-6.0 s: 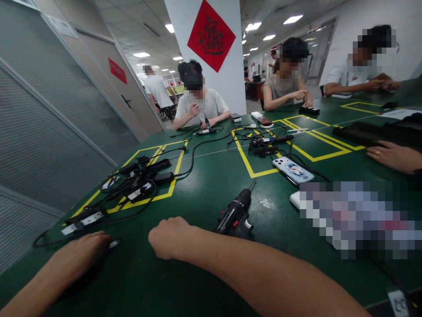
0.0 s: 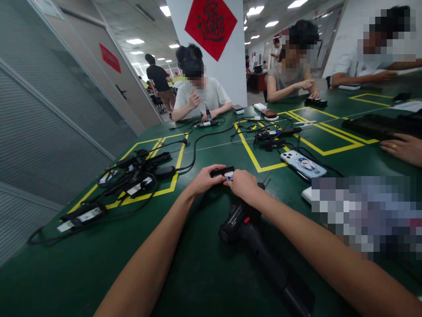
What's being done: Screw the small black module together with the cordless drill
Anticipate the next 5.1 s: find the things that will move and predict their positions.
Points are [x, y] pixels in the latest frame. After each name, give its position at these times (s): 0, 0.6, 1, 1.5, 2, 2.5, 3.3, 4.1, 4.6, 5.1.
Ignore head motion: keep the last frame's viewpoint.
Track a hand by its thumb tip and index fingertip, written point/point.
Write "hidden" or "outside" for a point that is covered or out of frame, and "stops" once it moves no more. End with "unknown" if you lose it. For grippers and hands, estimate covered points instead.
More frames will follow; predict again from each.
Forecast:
black and red cordless drill: [253, 236] [250, 224] [276, 194] [282, 199] [284, 207] [284, 212] [284, 218] [275, 221] [269, 224] [278, 221]
right hand: [230, 181]/[233, 176] [253, 254]/[246, 206] [258, 200]/[262, 171] [270, 203]/[262, 201] [268, 206]/[264, 209] [266, 210]/[263, 207] [263, 219]/[265, 193] unknown

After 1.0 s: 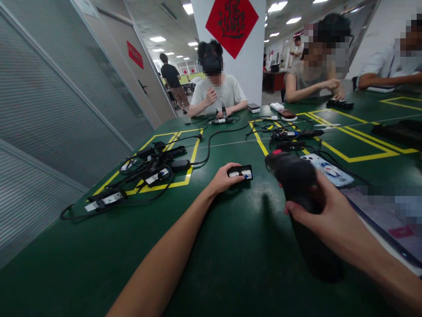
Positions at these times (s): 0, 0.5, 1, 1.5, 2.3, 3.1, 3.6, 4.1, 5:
black and red cordless drill: [302, 198] [309, 205] [312, 213] [313, 220] [311, 225] [300, 228] [293, 230] [303, 228] [305, 227]
right hand: [282, 203]/[286, 173] [295, 208]/[284, 205] [294, 211]/[288, 213] [292, 214]/[286, 211] [288, 224]/[288, 196] unknown

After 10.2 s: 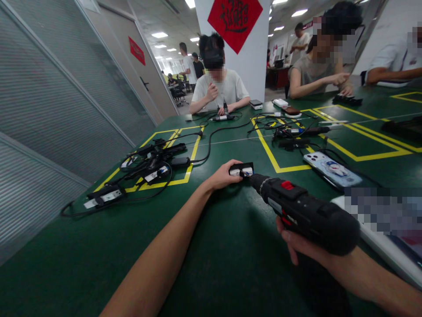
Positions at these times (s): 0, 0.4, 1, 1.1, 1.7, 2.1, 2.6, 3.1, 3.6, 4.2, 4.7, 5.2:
right hand: [283, 230]/[280, 233] [284, 230]/[281, 234] [284, 230]/[281, 233] [283, 230]/[282, 235] [283, 228]/[280, 231] [283, 229]/[281, 233] [285, 231]/[281, 232] [283, 226]/[295, 258] [284, 226]/[286, 239] [285, 227]/[296, 252] [284, 226]/[286, 239] [284, 226]/[282, 231]

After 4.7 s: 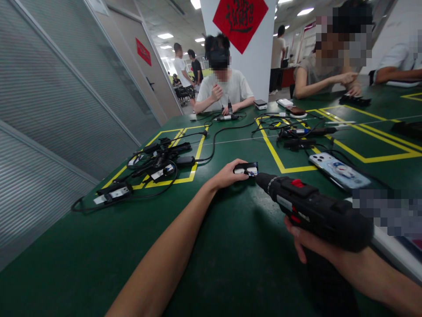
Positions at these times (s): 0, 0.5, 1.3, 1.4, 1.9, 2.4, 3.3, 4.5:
right hand: [292, 226]/[292, 239] [291, 226]/[288, 231] [291, 226]/[288, 230] [291, 227]/[287, 229] [291, 227]/[288, 231] [290, 225]/[288, 231] [291, 229]/[290, 235] [294, 228]/[290, 234]

